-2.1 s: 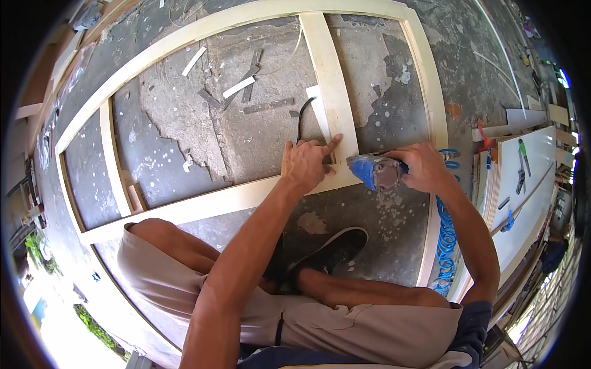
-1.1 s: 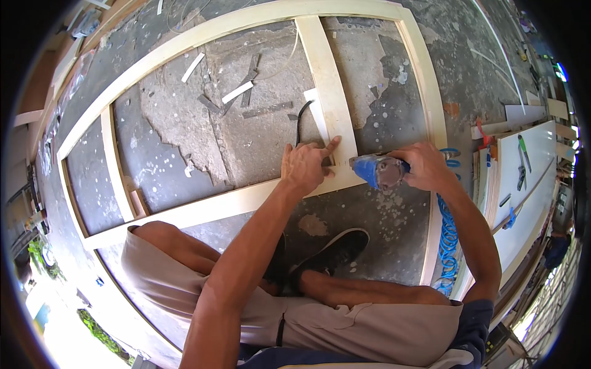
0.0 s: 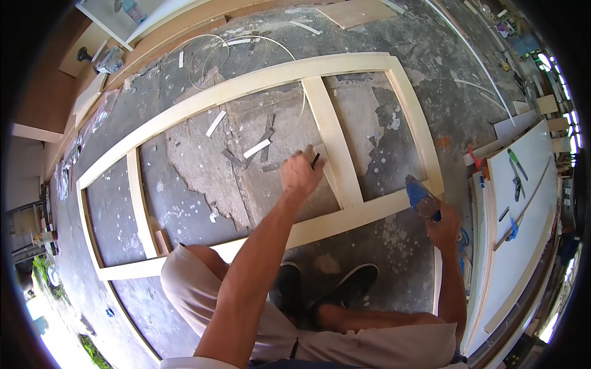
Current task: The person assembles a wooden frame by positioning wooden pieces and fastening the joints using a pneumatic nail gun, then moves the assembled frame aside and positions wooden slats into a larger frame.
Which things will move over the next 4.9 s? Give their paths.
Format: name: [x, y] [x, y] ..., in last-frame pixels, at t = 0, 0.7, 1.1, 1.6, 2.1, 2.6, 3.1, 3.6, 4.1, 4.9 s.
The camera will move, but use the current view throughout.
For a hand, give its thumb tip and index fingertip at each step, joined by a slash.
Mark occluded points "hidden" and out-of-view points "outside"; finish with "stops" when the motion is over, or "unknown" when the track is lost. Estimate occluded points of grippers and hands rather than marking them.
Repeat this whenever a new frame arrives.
blue pneumatic nail gun: [423, 199] [419, 222] [407, 232] stops
blue coiled air hose: [463, 249] [456, 285] [448, 286] stops
short white board: [326, 168] [326, 168] [329, 162] [328, 178] [334, 189] [314, 147] [307, 92] [305, 90] stops
curved black strip: [315, 161] [286, 161] [293, 151] [297, 166] [297, 159] [255, 135] [275, 137] [277, 136] [277, 136] [275, 130]
short pale wooden slat: [333, 140] [333, 140] [333, 140] [328, 130] [334, 136] [333, 134] [331, 134] [331, 134] [329, 132] [329, 124]
left hand: [323, 161]/[311, 147] [289, 120]/[285, 120] [327, 175]/[321, 142] [327, 192]/[327, 162] [317, 192]/[324, 177] [285, 157]/[281, 139] [285, 111]/[274, 99] [282, 106]/[272, 88] [281, 105]/[272, 86] [273, 103]/[267, 85]
right hand: [428, 219]/[430, 198] [416, 239]/[428, 219] [376, 183]/[383, 167] [337, 193]/[359, 158] [350, 198]/[370, 169] [341, 200]/[360, 174] [340, 199]/[358, 174] [338, 196]/[356, 172] [337, 193]/[355, 170] [338, 183]/[356, 162]

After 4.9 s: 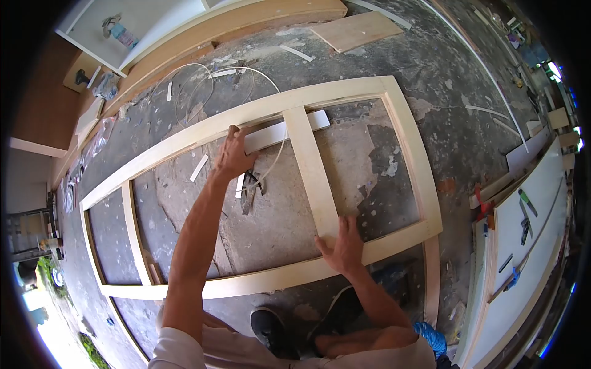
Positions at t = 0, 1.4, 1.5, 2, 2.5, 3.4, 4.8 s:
curved black strip: [255, 180] [256, 146] [256, 144] [257, 142] [256, 141] [254, 146] hidden
left hand: [253, 149]/[247, 128] [282, 118]/[295, 88] [281, 115]/[295, 86] [282, 113]/[295, 87] [278, 110]/[285, 89] [288, 107]/[283, 94] [290, 108]/[282, 95]
right hand: [319, 239]/[340, 217] [297, 159]/[315, 125] [296, 156]/[315, 122] [296, 156]/[316, 123] [296, 156]/[316, 121] [294, 156]/[315, 123] [344, 161]/[359, 139]

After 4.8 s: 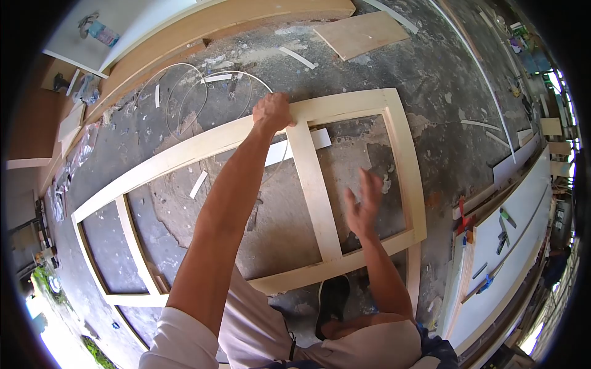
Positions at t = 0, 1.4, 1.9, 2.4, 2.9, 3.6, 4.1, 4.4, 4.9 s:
blue pneumatic nail gun: hidden [380, 284] [432, 202] [327, 97] [321, 99] [321, 103] [312, 104] [300, 104] [299, 105]
blue coiled air hose: hidden [413, 328] [429, 281] [412, 224] [414, 226] [413, 224] [412, 229] [408, 231] [406, 232]
long pale wooden slat: [214, 140] [219, 133] [211, 142] [205, 144] stops
right hand: [346, 190]/[362, 171] [373, 306]/[383, 298] [429, 229]/[434, 210] [352, 111]/[354, 97] [347, 109]/[347, 97] [346, 108]/[347, 98] [340, 108]/[341, 98] [331, 109]/[329, 99] [328, 109]/[328, 99]

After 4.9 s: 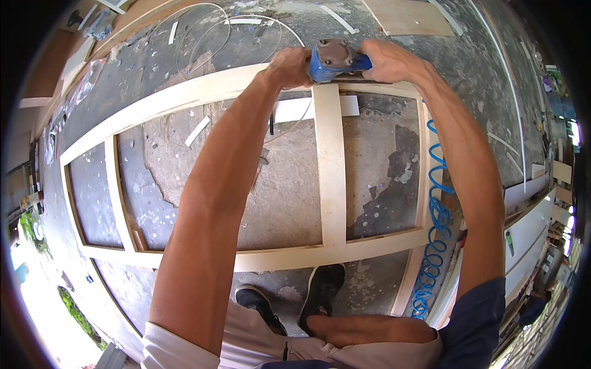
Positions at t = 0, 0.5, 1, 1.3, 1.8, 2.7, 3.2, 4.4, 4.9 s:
blue pneumatic nail gun: [336, 61] [347, 61] [346, 62] [346, 62] [344, 63] [353, 63] [352, 65] [372, 301] [356, 294]
blue coiled air hose: [437, 231] [440, 226] [443, 225] [446, 224] [448, 226] [451, 226] [457, 235] [394, 356] [378, 358]
curved black strip: [272, 124] [272, 124] [272, 125] [271, 125] [270, 125] [271, 125] hidden [133, 190] [101, 284]
long pale wooden slat: [212, 87] [213, 86] [214, 87] [214, 86] [214, 86] [213, 86] [213, 87] [211, 73] [211, 73]
left hand: [309, 85]/[314, 66] [307, 86]/[310, 63] [308, 86]/[311, 63] [307, 85]/[311, 62] [306, 84]/[314, 62] [306, 85]/[311, 62] [306, 85]/[311, 62] [104, 168]/[107, 169] [80, 269]/[82, 269]
right hand: [370, 73]/[370, 63] [378, 75]/[378, 65] [377, 75]/[379, 67] [378, 73]/[380, 68] [377, 74]/[376, 64] [384, 78]/[386, 69] [385, 77]/[387, 69] [363, 314]/[378, 299] [346, 300]/[368, 296]

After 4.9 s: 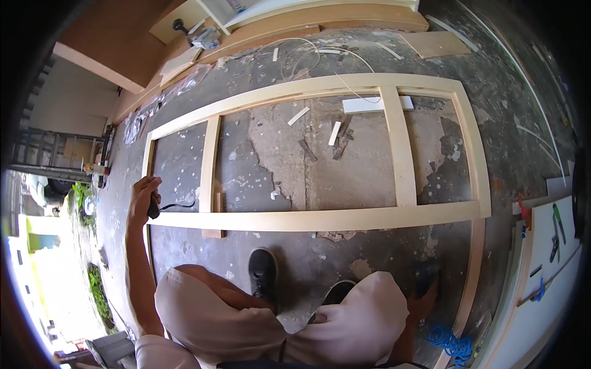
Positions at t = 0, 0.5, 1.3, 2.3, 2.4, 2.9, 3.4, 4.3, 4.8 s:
blue coiled air hose: [451, 343] [429, 346] [378, 346] stops
short white board: [378, 104] [378, 104] [378, 104] [243, 115] stops
curved black strip: [171, 206] [194, 221] [204, 223] stops
left hand: [159, 180]/[159, 184] [202, 210]/[193, 210] [213, 202]/[202, 190] [213, 203]/[203, 191] [213, 203]/[203, 191] [212, 203]/[202, 191] [212, 200]/[202, 188] stops
right hand: [415, 286]/[437, 277] [383, 246]/[395, 232] [336, 149]/[335, 140] [223, 124]/[221, 118] [222, 125]/[219, 117] [244, 104]/[243, 90] [245, 102]/[246, 88] [239, 101]/[235, 88] [224, 118]/[214, 110]

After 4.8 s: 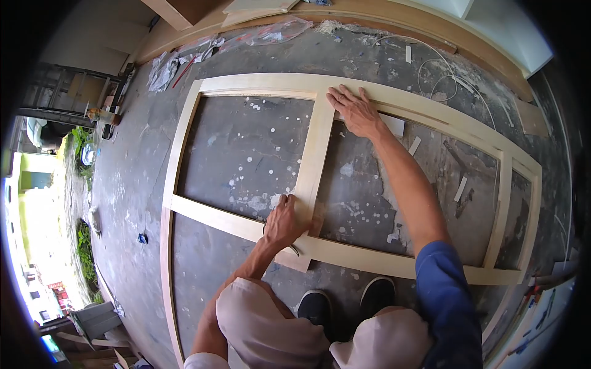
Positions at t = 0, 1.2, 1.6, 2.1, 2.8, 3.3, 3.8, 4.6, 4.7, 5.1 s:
blue pneumatic nail gun: hidden hidden hidden hidden hidden hidden [466, 337] [427, 303] [420, 297] [386, 268]
blue coiled air hose: outside outside outside outside outside outside outside [425, 360] [419, 356] [389, 331]
curved black strip: [293, 249] [283, 260] [284, 261] [286, 261] [286, 260] [284, 261] [286, 264] [272, 250] stops
short pale wooden slat: [315, 157] [309, 169] [311, 167] [311, 166] [312, 167] [312, 166] [313, 162] [310, 168] [311, 170] [304, 173]
left hand: [312, 222]/[294, 197] [295, 255]/[288, 237] [295, 256]/[288, 222] [294, 255]/[294, 233] [291, 257]/[288, 238] [286, 250]/[287, 238] [290, 253]/[293, 239] [289, 254]/[294, 238] [288, 252]/[291, 239] [287, 250]/[289, 243]
right hand: [345, 110]/[331, 93] [296, 170]/[325, 136] [297, 171]/[324, 139] [298, 171]/[321, 140] [297, 172]/[317, 142] [296, 174]/[316, 146] [456, 313]/[466, 308] [463, 328]/[474, 322] [457, 326]/[468, 318] [387, 292]/[392, 283]

